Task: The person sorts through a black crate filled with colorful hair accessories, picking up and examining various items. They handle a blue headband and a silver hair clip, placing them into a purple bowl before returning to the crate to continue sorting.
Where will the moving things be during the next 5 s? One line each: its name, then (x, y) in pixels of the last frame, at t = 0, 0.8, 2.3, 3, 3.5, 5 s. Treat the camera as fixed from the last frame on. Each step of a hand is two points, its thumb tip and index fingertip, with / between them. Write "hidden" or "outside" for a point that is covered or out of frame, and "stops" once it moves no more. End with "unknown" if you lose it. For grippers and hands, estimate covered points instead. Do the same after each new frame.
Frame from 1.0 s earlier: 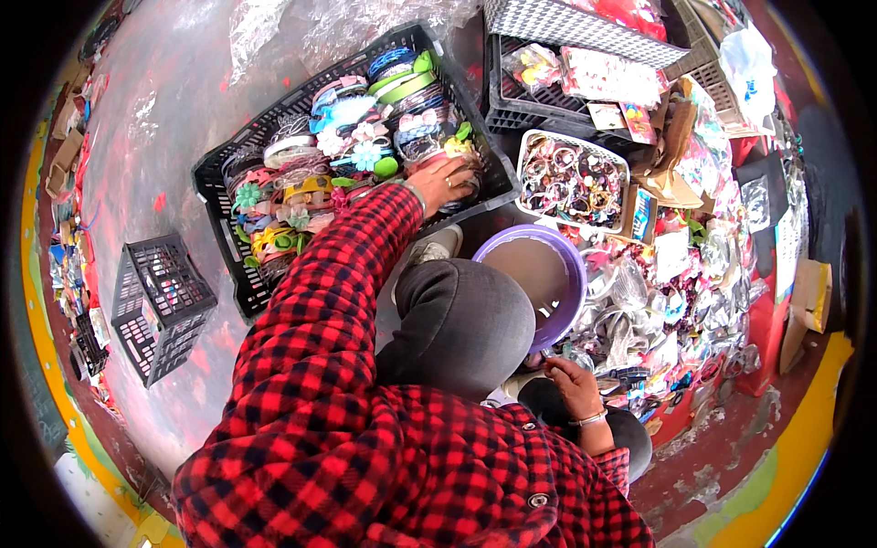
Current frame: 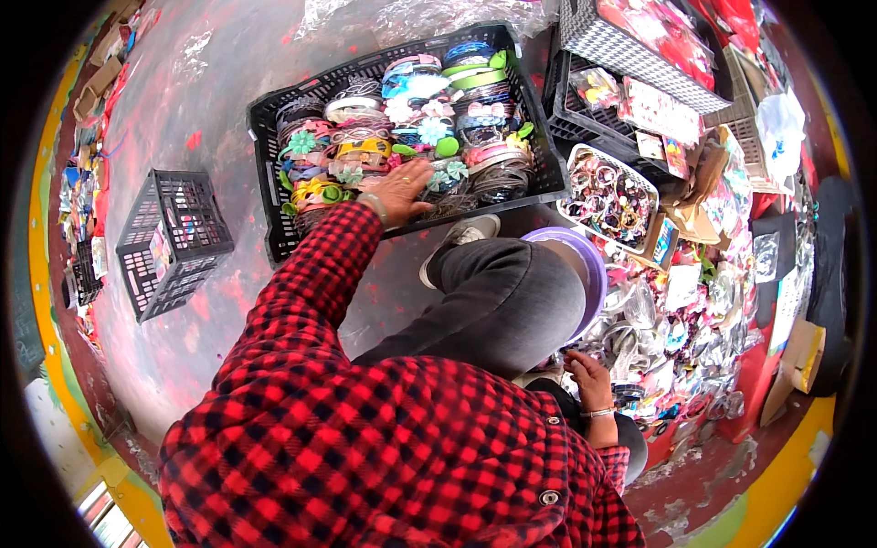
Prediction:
left hand: (427, 204)/(432, 170) (434, 186)/(436, 174) (413, 204)/(408, 200) (361, 217)/(362, 199) (370, 221)/(373, 208) (372, 188)/(370, 184)

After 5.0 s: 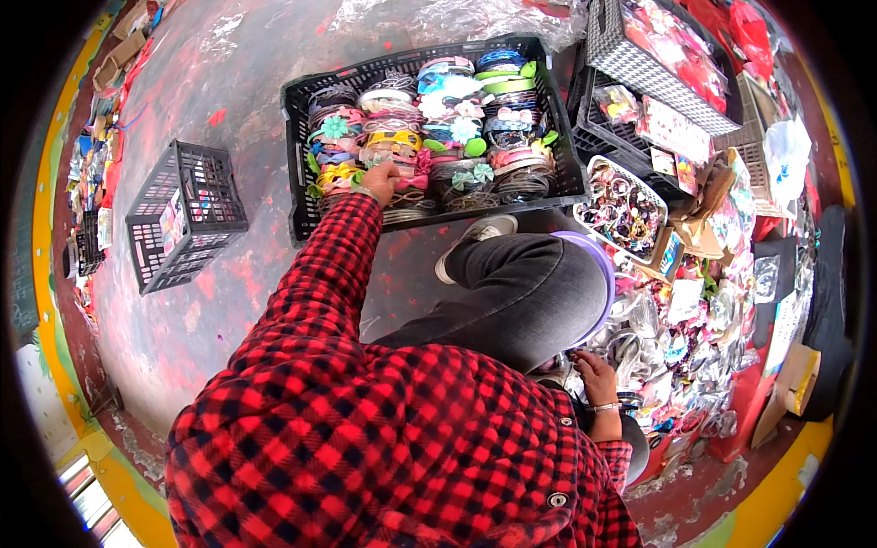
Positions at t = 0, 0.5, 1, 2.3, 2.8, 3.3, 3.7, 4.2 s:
left hand: (397, 180)/(396, 175) (394, 182)/(395, 178) (411, 185)/(380, 180) (412, 190)/(411, 181) (395, 193)/(394, 180) (402, 190)/(389, 182) (408, 178)/(381, 169) (422, 174)/(367, 156)

